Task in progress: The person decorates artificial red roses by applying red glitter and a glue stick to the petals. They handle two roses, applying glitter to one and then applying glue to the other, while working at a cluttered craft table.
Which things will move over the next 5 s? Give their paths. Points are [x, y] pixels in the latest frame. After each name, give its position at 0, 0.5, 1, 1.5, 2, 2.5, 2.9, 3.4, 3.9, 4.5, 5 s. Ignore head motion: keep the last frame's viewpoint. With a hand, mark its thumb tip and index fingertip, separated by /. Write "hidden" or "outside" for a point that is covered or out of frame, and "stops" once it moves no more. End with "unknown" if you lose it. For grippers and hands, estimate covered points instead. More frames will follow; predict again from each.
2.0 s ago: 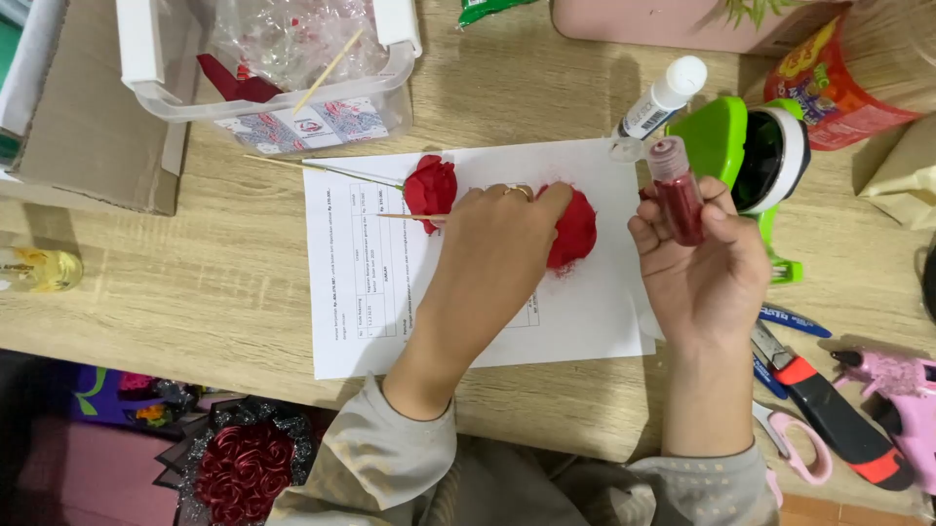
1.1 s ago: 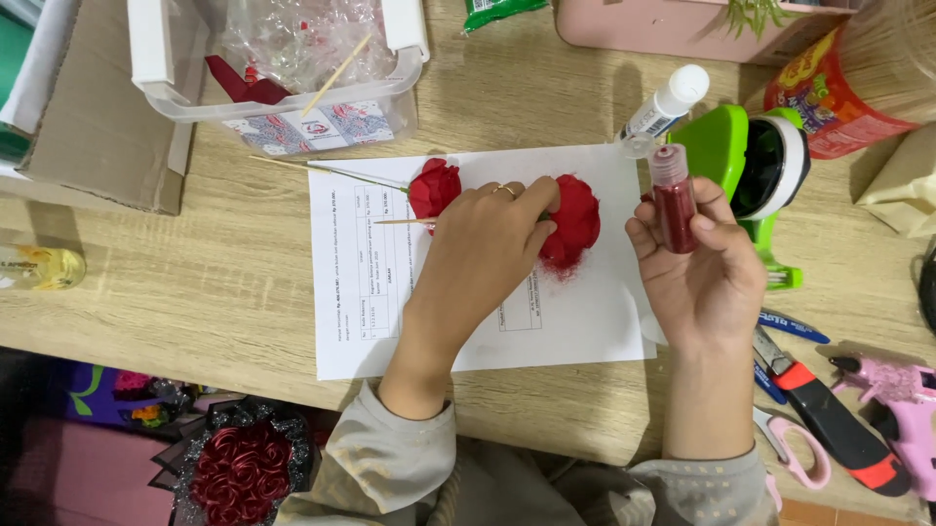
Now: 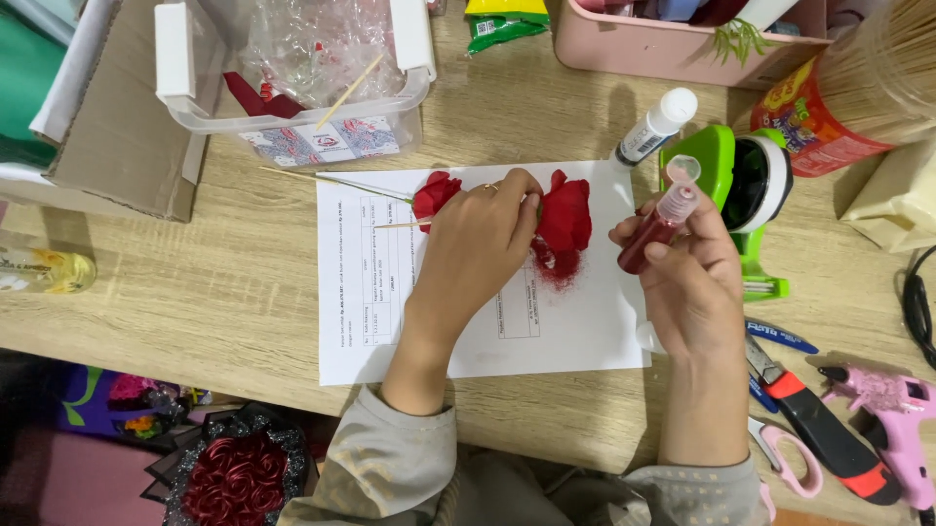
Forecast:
small bottle of red glitter: [657, 231] [678, 230] [685, 236] [680, 213] [677, 214] [663, 219] stops
left hand: [533, 199]/[532, 202] [534, 199]/[533, 203] [526, 200]/[524, 211] [536, 198]/[537, 191] [535, 221]/[539, 194] [537, 223]/[542, 202] [539, 216]/[540, 198] stops
right hand: [651, 246]/[669, 189] [661, 229]/[712, 165] [668, 231]/[707, 208] [655, 210]/[688, 187] [659, 218]/[697, 178] [642, 218]/[665, 209] [640, 220]/[663, 204] [651, 217]/[666, 180] [549, 262]/[547, 214] [553, 261]/[576, 193] [550, 263]/[566, 204]

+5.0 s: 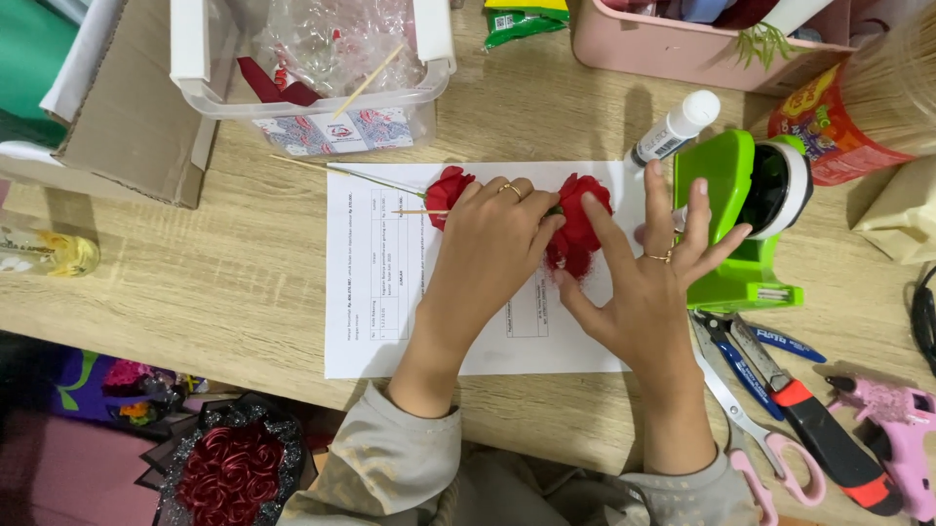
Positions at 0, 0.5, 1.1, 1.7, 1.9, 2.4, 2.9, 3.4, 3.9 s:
red artificial rose on a stick: [579, 213] [578, 215] [578, 212] [577, 216] [575, 216] [615, 224] [607, 236] [594, 254] [578, 273]
left hand: [555, 211]/[551, 204] [556, 211]/[549, 208] [554, 211]/[549, 205] [554, 212]/[549, 206] [552, 213]/[548, 206] [550, 204]/[575, 231] [612, 257]/[629, 244] [618, 314]/[686, 326] [427, 289]/[445, 270]
right hand: [561, 263]/[580, 205] [564, 262]/[587, 198] [566, 259]/[582, 206] [567, 261]/[593, 197] [565, 261]/[575, 221] [694, 238]/[669, 231] [590, 275]/[564, 230] [772, 212]/[734, 218] [765, 309]/[728, 299]

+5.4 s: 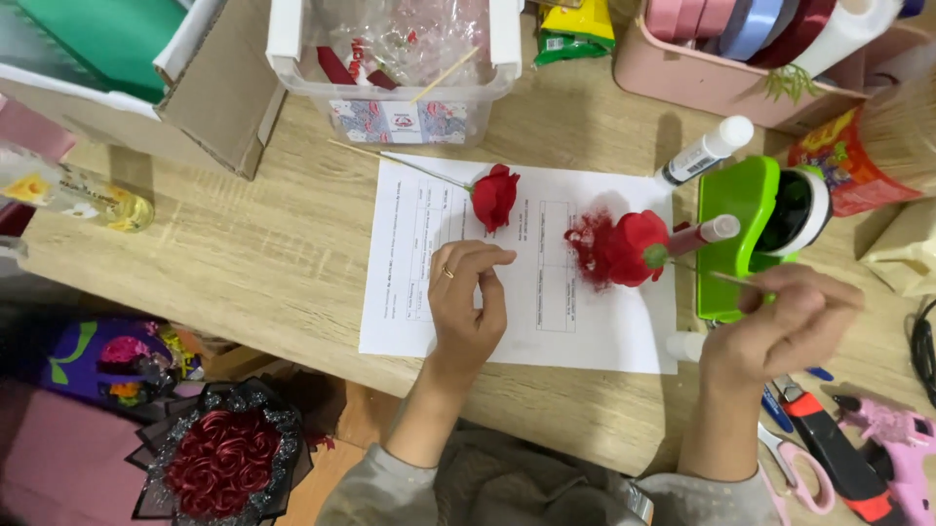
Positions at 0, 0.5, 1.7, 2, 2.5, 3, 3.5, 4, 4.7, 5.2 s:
red artificial rose on a stick: [636, 248] [638, 249] [641, 252] [661, 245] [640, 243] [639, 222] [725, 241] [736, 289] [723, 242] [675, 233]
left hand: [482, 269]/[509, 259] [483, 266]/[508, 253] [617, 260]/[619, 202] [697, 276]/[701, 263] [670, 255]/[654, 266] [621, 252]/[624, 160] [491, 164]/[484, 104] [507, 165]/[507, 110] [502, 160]/[506, 116] [484, 151]/[481, 108]
right hand: [818, 291]/[781, 278] [817, 310]/[789, 296] [869, 283]/[825, 286] [840, 299]/[795, 296] [705, 278]/[700, 260] [734, 280]/[714, 260] [659, 224]/[661, 223] [644, 227]/[645, 223] [722, 286]/[721, 276] [767, 319]/[785, 240]

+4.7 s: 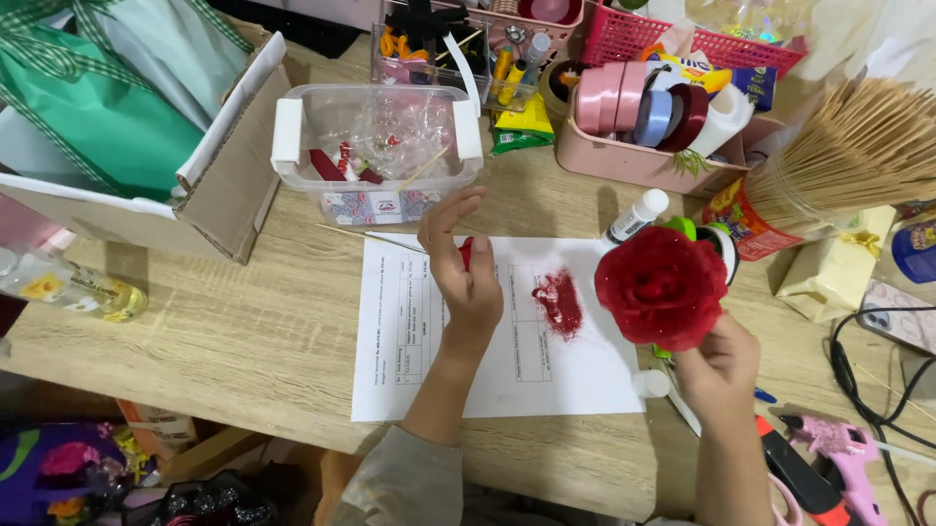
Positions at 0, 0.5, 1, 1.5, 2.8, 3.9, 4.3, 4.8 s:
red artificial rose on a stick: [660, 288] [621, 283] [617, 289] [604, 289] [592, 299] [593, 294] [601, 283] [711, 274]
left hand: [477, 235]/[477, 201] [461, 229]/[457, 196] [461, 228]/[455, 193] [464, 227]/[460, 197] stops
right hand: [665, 324]/[663, 316] [703, 347]/[703, 282] [691, 352]/[665, 324] [672, 350]/[676, 300] [666, 349]/[639, 329] [670, 340]/[644, 325] [675, 337]/[651, 318] [662, 297]/[644, 290]

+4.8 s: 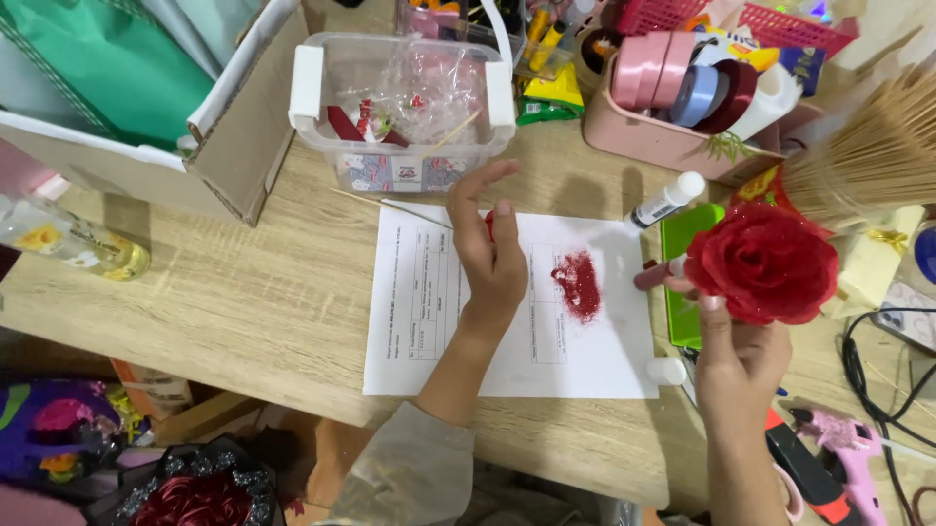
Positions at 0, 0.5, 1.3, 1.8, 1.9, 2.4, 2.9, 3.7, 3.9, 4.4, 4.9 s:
red artificial rose on a stick: [762, 264] [710, 336] [687, 293] [697, 271] [696, 271] [691, 287] [670, 292] [777, 257] [695, 240] [620, 279] [622, 278]
right hand: [706, 286]/[684, 277] [665, 251]/[664, 244] [643, 248]/[648, 239] [641, 261]/[650, 253] [640, 260]/[649, 252] [629, 259]/[641, 250] [622, 260]/[635, 250] [719, 311]/[732, 292] [684, 308]/[694, 298] [687, 341]/[717, 268] [692, 334]/[708, 277]

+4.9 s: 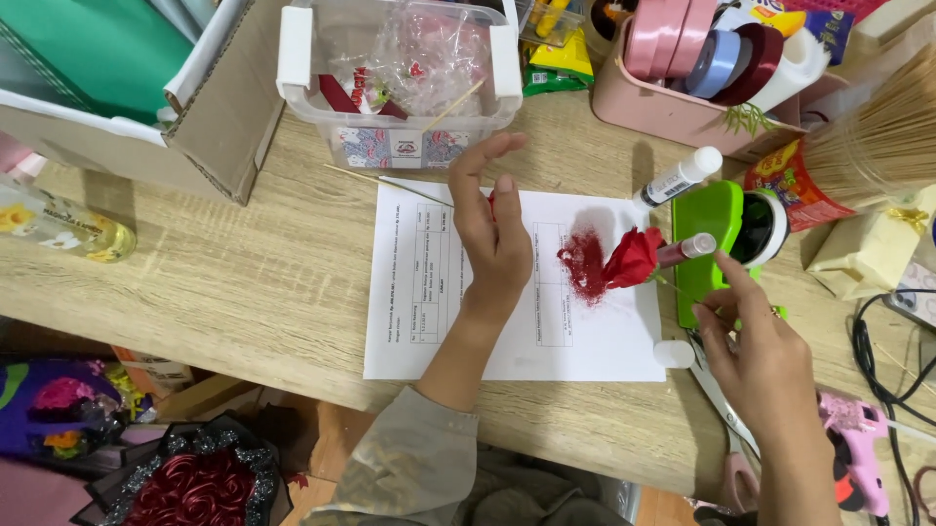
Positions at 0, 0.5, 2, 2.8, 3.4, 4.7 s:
red artificial rose on a stick: [632, 259] [633, 255] outside [489, 83] [473, 80] [475, 85]
red artificial rose on a stick: [491, 206] [491, 206] [491, 206] [491, 206] [491, 206] [669, 275]
left hand: [502, 177]/[507, 141] [500, 177]/[506, 139] [388, 169]/[342, 146] [393, 171]/[350, 147] [393, 172]/[350, 150] [653, 273]/[691, 245]
right hand: [704, 317]/[723, 259] [704, 308]/[693, 290] [513, 59]/[517, 45] [482, 112]/[481, 81] [483, 109]/[485, 78] [640, 293]/[643, 249]

